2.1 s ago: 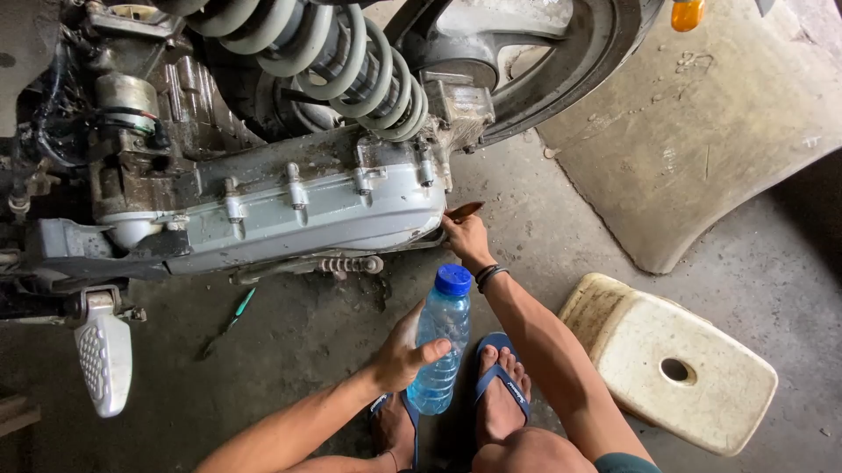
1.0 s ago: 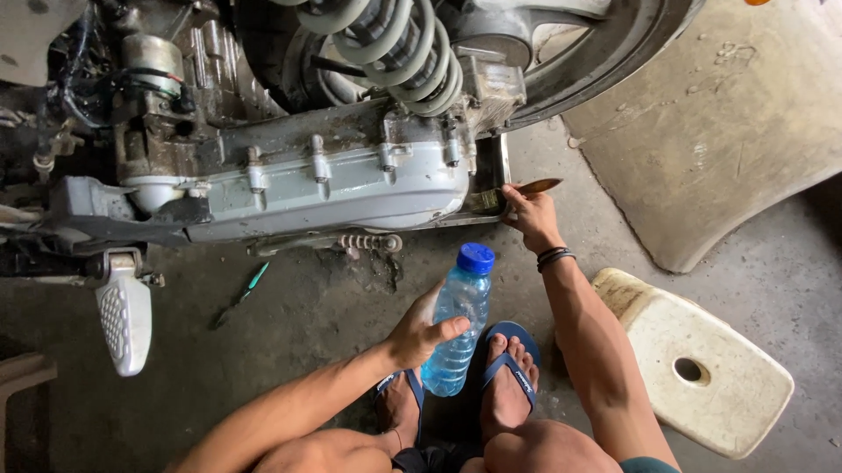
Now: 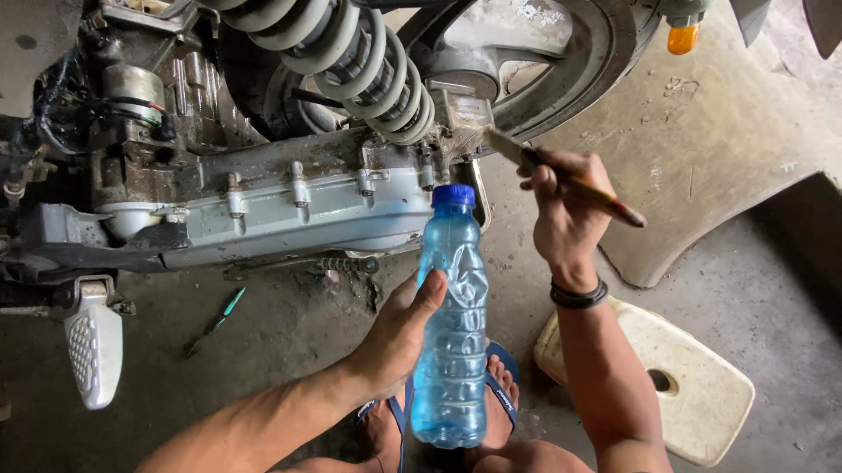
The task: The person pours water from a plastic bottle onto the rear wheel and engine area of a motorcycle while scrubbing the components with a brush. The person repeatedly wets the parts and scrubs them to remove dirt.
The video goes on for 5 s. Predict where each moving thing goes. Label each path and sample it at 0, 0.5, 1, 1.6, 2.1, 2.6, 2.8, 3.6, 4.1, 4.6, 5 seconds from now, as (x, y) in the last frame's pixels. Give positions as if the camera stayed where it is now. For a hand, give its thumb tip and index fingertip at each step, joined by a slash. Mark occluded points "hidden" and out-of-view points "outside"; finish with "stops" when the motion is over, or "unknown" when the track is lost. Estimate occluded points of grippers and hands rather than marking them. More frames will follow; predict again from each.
blue plastic water bottle: (450, 318) (526, 261) (522, 255) (530, 265) (532, 268) (517, 279) (503, 275) (496, 292) (475, 292) (475, 298) (488, 280)
wooden-handled paintbrush: (559, 173) (546, 86) (507, 77) (494, 83) (523, 83) (541, 81) (544, 82) (503, 186) (486, 199) (523, 173) (480, 89)
left hand: (438, 278)/(467, 285) (466, 217)/(535, 235) (461, 224)/(530, 229) (472, 227)/(547, 250) (485, 229)/(539, 237) (510, 259)/(503, 228) (527, 283)/(483, 237) (516, 306)/(485, 258) (501, 306)/(469, 261) (500, 313)/(464, 267) (509, 292)/(476, 246)
right hand: (543, 172)/(544, 158) (521, 95)/(517, 80) (484, 75)/(500, 113) (481, 71)/(489, 87) (503, 76)/(499, 88) (526, 76)/(522, 78) (526, 79)/(522, 80) (488, 179)/(490, 172) (476, 198)/(475, 192) (511, 166)/(511, 160) (473, 104)/(466, 93)

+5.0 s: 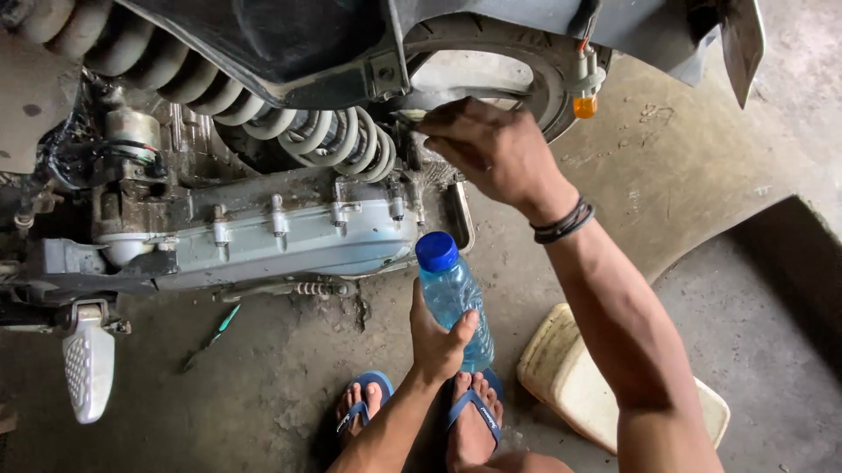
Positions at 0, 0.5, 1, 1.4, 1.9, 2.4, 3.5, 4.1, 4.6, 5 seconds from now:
blue plastic water bottle: (455, 302) (472, 281) (426, 323) (419, 323) (412, 330) (466, 312) (510, 325) (512, 316) (504, 316) (489, 285)
wooden-handled paintbrush: (434, 131) (447, 142) (461, 144) (437, 143) (462, 143) (462, 144) (497, 166) (499, 196) (499, 167) (498, 186)
left hand: (473, 314)/(445, 269) (488, 320)/(470, 254) (439, 365)/(429, 285) (428, 369)/(421, 286) (426, 376)/(413, 302) (496, 337)/(468, 279) (535, 330)/(498, 283) (540, 316)/(502, 278) (528, 289)/(502, 264) (496, 255)/(488, 252)
right hand: (429, 145)/(423, 135) (447, 156)/(439, 158) (457, 148)/(448, 143) (434, 160)/(427, 153) (458, 154)/(452, 151) (459, 149)/(447, 149) (489, 166)/(482, 156) (483, 187)/(483, 184) (484, 162)/(483, 153) (483, 183)/(482, 177)

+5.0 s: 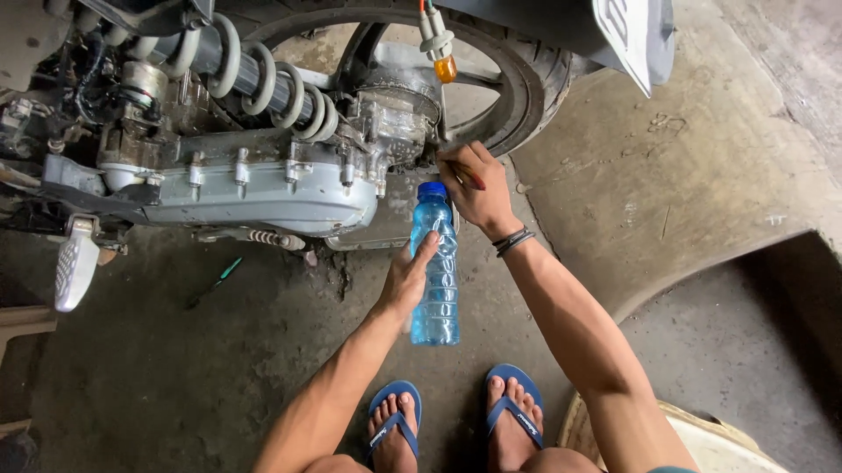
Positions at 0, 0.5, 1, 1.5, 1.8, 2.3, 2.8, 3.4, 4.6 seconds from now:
wooden-handled paintbrush: (458, 169) (458, 174) (453, 176) (452, 154) (444, 168) (440, 179) (475, 140) (471, 141) (468, 165)
left hand: (440, 235)/(443, 235) (430, 212)/(429, 222) (442, 223)/(449, 230) (448, 232)/(451, 243) (444, 237)/(448, 245) (443, 238)/(438, 243) (443, 250)/(439, 245) (442, 249)/(439, 241) (442, 259)/(435, 247)
right hand: (443, 165)/(441, 158) (444, 169)/(440, 162) (442, 175)/(437, 168) (445, 162)/(437, 159) (440, 174)/(433, 167) (438, 192)/(435, 188) (464, 130)/(458, 130) (458, 135)/(451, 134) (455, 157)/(452, 151)

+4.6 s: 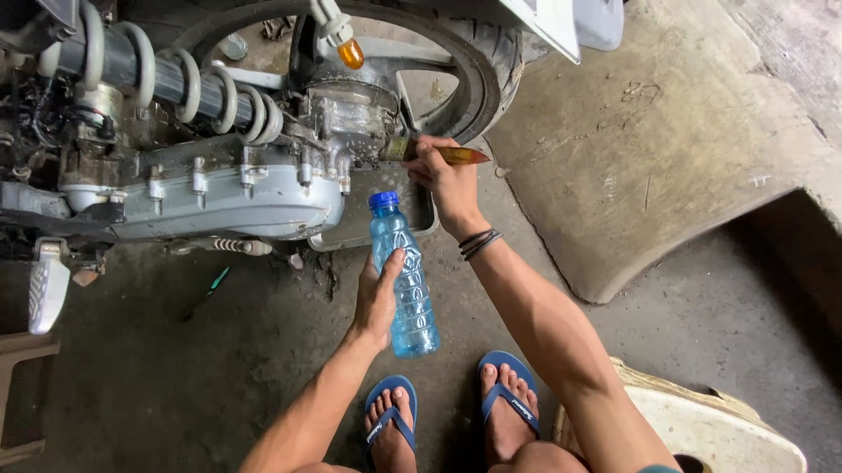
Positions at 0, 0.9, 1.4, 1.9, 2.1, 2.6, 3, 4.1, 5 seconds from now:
blue plastic water bottle: (403, 276) (377, 283) (372, 289) (373, 287) (372, 289) (369, 293) (369, 300) stops
wooden-handled paintbrush: (435, 154) (403, 197) (394, 192) (391, 194) (404, 199) (391, 208) (371, 198) (376, 187) (363, 223)
left hand: (409, 252)/(407, 241) (380, 260)/(381, 243) (372, 266)/(376, 247) (376, 267)/(375, 246) (374, 270)/(373, 252) (370, 273)/(361, 255) (367, 274)/(366, 271) (365, 280)/(372, 283) (359, 282)/(370, 286)
right hand: (421, 147)/(418, 142) (392, 190)/(393, 182) (382, 184)/(383, 173) (373, 193)/(375, 181) (390, 194)/(389, 189) (396, 236)/(388, 223) (372, 208)/(375, 191) (378, 191)/(369, 178) (371, 228)/(360, 216)

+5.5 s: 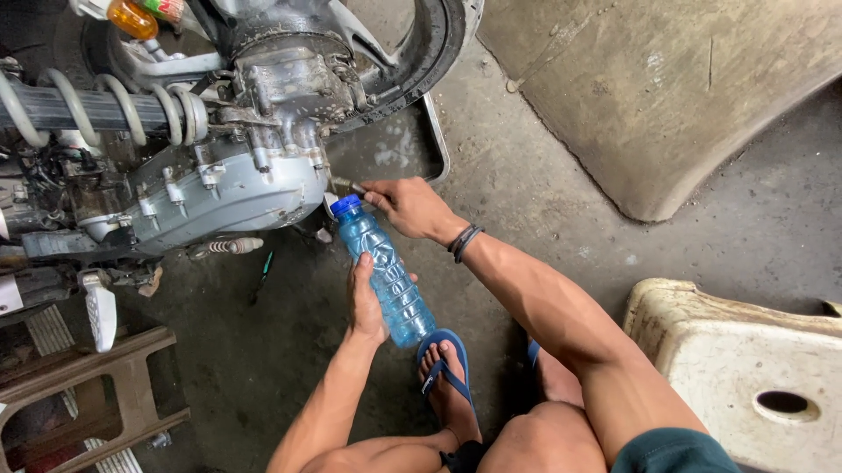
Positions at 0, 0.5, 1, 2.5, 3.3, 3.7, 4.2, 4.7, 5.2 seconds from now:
blue plastic water bottle: (384, 272) (385, 270) (384, 271) (385, 262) (380, 252) (391, 258) (390, 260) (393, 266) (396, 270)
wooden-handled paintbrush: (362, 191) (362, 190) (361, 190) (365, 153) (360, 161) (365, 159) (360, 158) (368, 144) (358, 163)
left hand: (364, 254)/(382, 254) (367, 251)/(385, 253) (364, 252)/(384, 253) (363, 245)/(391, 245) (354, 230)/(391, 240) (359, 234)/(401, 239) (360, 238)/(402, 242) (364, 243)/(401, 244) (365, 248)/(404, 249)
right hand: (366, 193)/(356, 186) (369, 196)/(357, 187) (369, 192)/(360, 185) (370, 155)/(358, 146) (369, 165)/(356, 154) (365, 162)/(353, 148) (365, 160)/(354, 152) (370, 152)/(360, 134) (365, 174)/(356, 154)

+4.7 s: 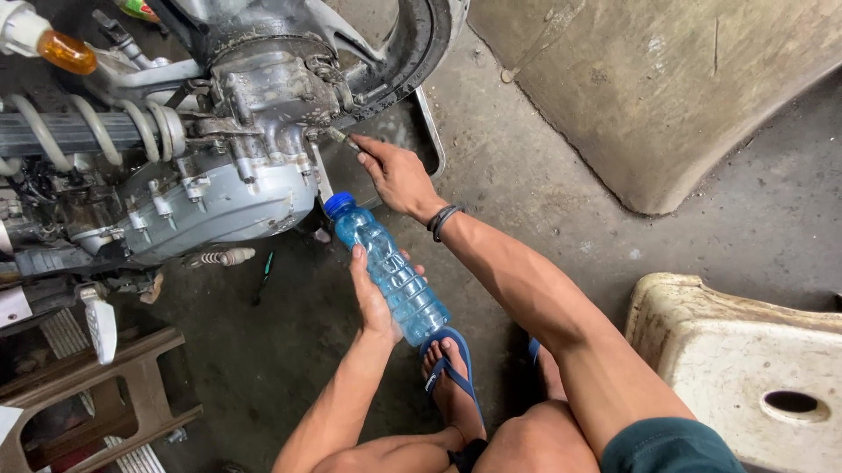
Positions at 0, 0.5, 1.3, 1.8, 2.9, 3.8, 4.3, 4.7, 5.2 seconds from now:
blue plastic water bottle: (387, 269) (390, 274) (328, 292) (129, 307) (198, 337) (177, 297) (146, 284) (153, 285) (158, 286)
wooden-handled paintbrush: (357, 146) (346, 168) (334, 216) (209, 104) (168, 40) hidden hidden hidden (123, 155)
left hand: (356, 248)/(395, 246) (357, 254)/(398, 252) (304, 283)/(331, 222) (157, 285)/(85, 220) (142, 287)/(174, 270) (174, 312)/(183, 259) (139, 321)/(155, 254) (145, 320)/(162, 254) (142, 311)/(167, 249)
right hand: (359, 154)/(348, 136) (353, 179)/(343, 158) (353, 305)/(337, 210) (191, 87)/(210, 103) (149, 64)/(179, 72) (155, 33)/(189, 51) outside outside (112, 154)/(127, 151)

